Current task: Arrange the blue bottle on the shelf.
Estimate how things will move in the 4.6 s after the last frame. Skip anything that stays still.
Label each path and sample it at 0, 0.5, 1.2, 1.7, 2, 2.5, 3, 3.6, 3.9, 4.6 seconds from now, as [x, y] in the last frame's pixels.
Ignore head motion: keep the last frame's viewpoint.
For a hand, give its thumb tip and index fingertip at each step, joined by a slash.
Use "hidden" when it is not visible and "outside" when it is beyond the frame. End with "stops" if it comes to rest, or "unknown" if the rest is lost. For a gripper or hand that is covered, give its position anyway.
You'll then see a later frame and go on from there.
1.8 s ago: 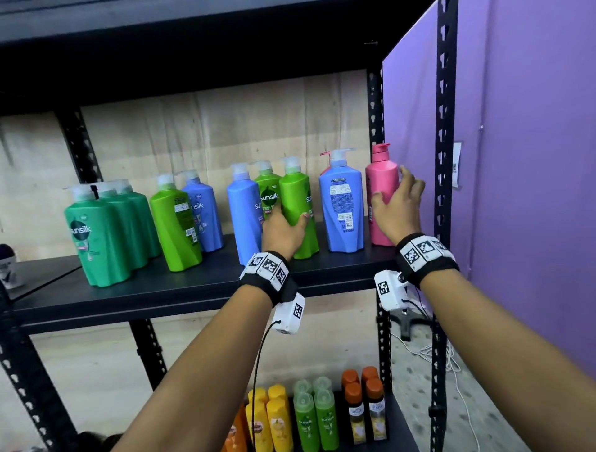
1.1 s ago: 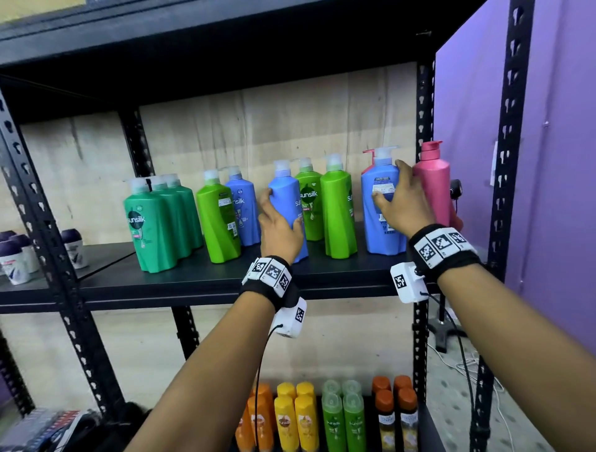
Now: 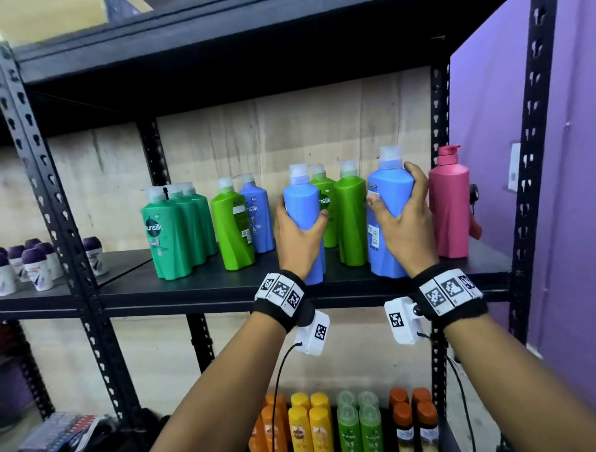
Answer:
blue pump bottle: [304, 226] [235, 239] [198, 237] [196, 236] [196, 236] [197, 236] [197, 236] [203, 234] [210, 231] [211, 233]
blue pump bottle: [391, 216] [290, 229] [254, 223] [241, 223] [218, 218] stops
lime green pump bottle: [233, 227] [233, 227] [233, 227] [233, 227] [233, 227] [222, 227] [223, 227] [238, 228] [262, 229] [277, 221]
left hand: [323, 212]/[297, 198] [253, 224]/[224, 207] [212, 225]/[187, 212] [210, 224]/[188, 211] [211, 225]/[186, 211] [209, 224]/[184, 211] [210, 224]/[180, 212] [214, 223]/[188, 212] [221, 222]/[196, 210] [222, 225]/[196, 212]
right hand: [373, 194]/[406, 167] [286, 208]/[306, 185] [254, 209]/[274, 190] [257, 207]/[273, 187] [251, 202]/[263, 194] [211, 205]/[237, 192] [214, 208]/[243, 192] [258, 206]/[273, 188] [282, 206]/[301, 187] [294, 208]/[319, 182]

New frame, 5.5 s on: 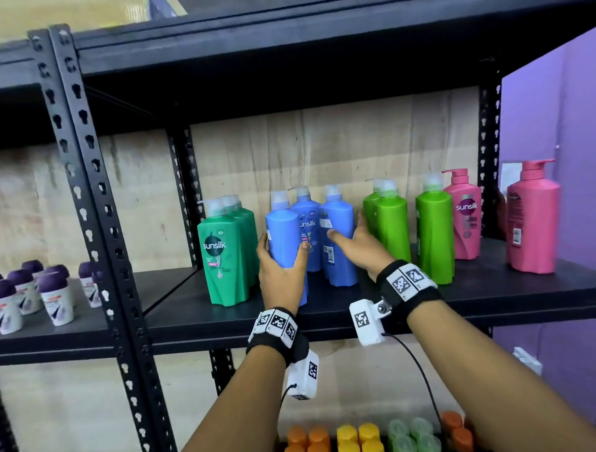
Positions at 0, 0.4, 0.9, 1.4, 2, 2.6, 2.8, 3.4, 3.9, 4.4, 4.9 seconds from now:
blue pump bottle: [338, 239] [332, 242] [323, 247] [324, 248] [328, 249] stops
left hand: [305, 243]/[269, 233] [305, 242]/[273, 242] [304, 245]/[275, 242] [278, 245]/[267, 242] [269, 244]/[264, 242] [268, 244]/[270, 244] [268, 244]/[270, 245] [269, 244]/[271, 245] [269, 244]/[270, 245] [269, 244]/[270, 245] [263, 234]/[266, 233]
right hand: [328, 230]/[353, 211] [326, 228]/[342, 227] [323, 242]/[332, 237] [314, 255]/[337, 239] [321, 249]/[338, 241] [335, 211]/[344, 200] [321, 181]/[318, 184] [326, 181]/[312, 188] [323, 181]/[313, 190] [325, 182]/[315, 185] [323, 225]/[340, 204]

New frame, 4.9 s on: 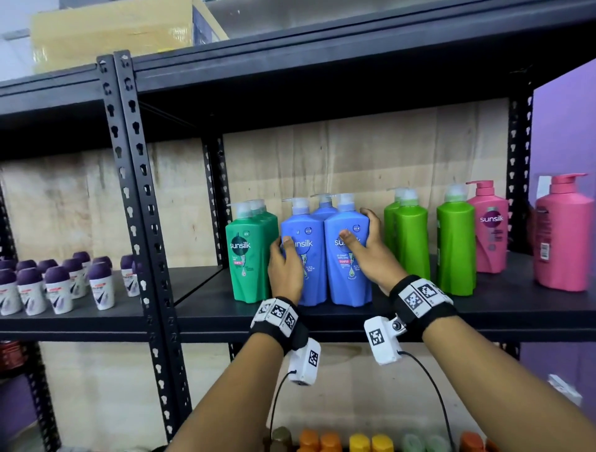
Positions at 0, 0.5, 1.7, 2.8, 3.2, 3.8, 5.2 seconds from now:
blue pump bottle: [304, 254] [305, 255] [299, 257] [301, 256] [306, 255] [323, 250] [325, 250]
blue pump bottle: [348, 253] [348, 254] [330, 244] [330, 242] [337, 242] stops
left hand: [286, 236]/[288, 236] [282, 194]/[289, 197] [278, 190]/[290, 204] [311, 214]/[292, 211] [309, 249]/[294, 253] [318, 264]/[320, 255] [315, 275]/[308, 286]
right hand: [343, 231]/[360, 211] [347, 232]/[362, 212] [322, 226]/[343, 222] [316, 238]/[335, 236] [326, 252]/[335, 250] [331, 274]/[326, 250] [333, 280]/[344, 256]

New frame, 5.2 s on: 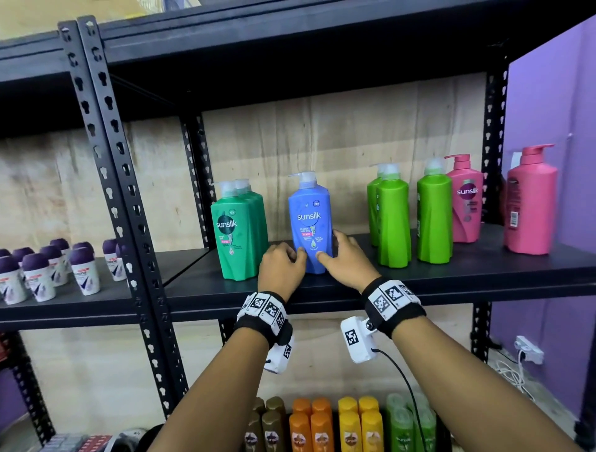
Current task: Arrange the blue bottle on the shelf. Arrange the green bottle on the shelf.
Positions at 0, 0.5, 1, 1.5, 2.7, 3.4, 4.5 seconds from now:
left hand: [302, 250]/[295, 261] [344, 239]/[337, 250] [393, 231]/[371, 219] [405, 234]/[375, 209] [418, 230]/[366, 217] [416, 228]/[375, 221] [421, 230]/[372, 222]
right hand: [319, 254]/[329, 232] [370, 235]/[369, 239] [429, 228]/[433, 214] [420, 230]/[449, 204] [421, 232]/[439, 208] [426, 230]/[434, 216] [442, 166]/[446, 153]

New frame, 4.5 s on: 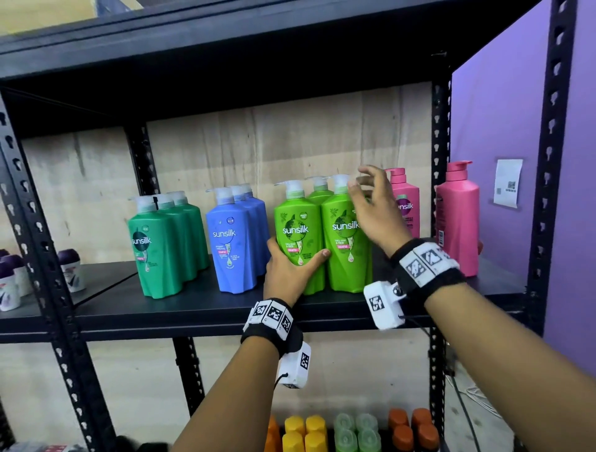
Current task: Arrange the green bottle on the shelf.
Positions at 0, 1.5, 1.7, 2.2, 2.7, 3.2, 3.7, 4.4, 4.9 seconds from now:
lime green pump bottle: [346, 237] [346, 237] [345, 237] [347, 236] [344, 236] [327, 229] stops
left hand: [330, 251]/[289, 240] [331, 252]/[290, 241] [331, 252]/[290, 241] [328, 249]/[290, 240] [322, 249]/[285, 240] [314, 249]/[277, 240] [314, 248]/[277, 241] [314, 248]/[277, 242] [316, 240]/[290, 234]
right hand: [351, 184]/[360, 169] [342, 168]/[329, 177] [342, 168]/[328, 176] [342, 225]/[356, 193] [337, 234]/[354, 218] [318, 231]/[337, 218] [316, 229]/[332, 213] [318, 229]/[331, 216] [323, 227]/[341, 212]

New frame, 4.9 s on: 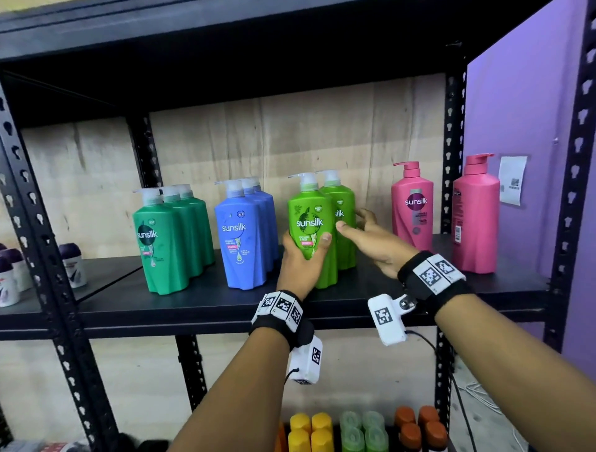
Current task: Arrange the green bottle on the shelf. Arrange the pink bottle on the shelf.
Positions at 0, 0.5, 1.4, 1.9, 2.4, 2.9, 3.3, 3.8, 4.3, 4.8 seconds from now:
lime green pump bottle: [313, 233] [332, 231] [335, 230] [335, 230] [338, 225] stops
lime green pump bottle: [340, 222] hidden hidden hidden hidden [389, 212] stops
pink pump bottle: [476, 218] [476, 218] [476, 218] [476, 218] [476, 218] [476, 218] [475, 215] [478, 214] [486, 207] [488, 207]
left hand: [331, 234]/[301, 229] [331, 244]/[317, 226] [342, 246]/[316, 220] [329, 255]/[318, 251] [367, 269]/[359, 277] [433, 258]/[424, 264] [439, 249]/[433, 258] [428, 217]/[410, 226] [432, 203]/[387, 190] [430, 207]/[387, 199]
right hand: [337, 221]/[354, 206] [338, 250]/[350, 228] [344, 253]/[352, 226] [345, 256]/[358, 239] [388, 272]/[381, 268] [491, 255]/[487, 261] [479, 235]/[508, 201] [465, 240]/[508, 202] [470, 241]/[517, 206] [473, 241]/[521, 205]

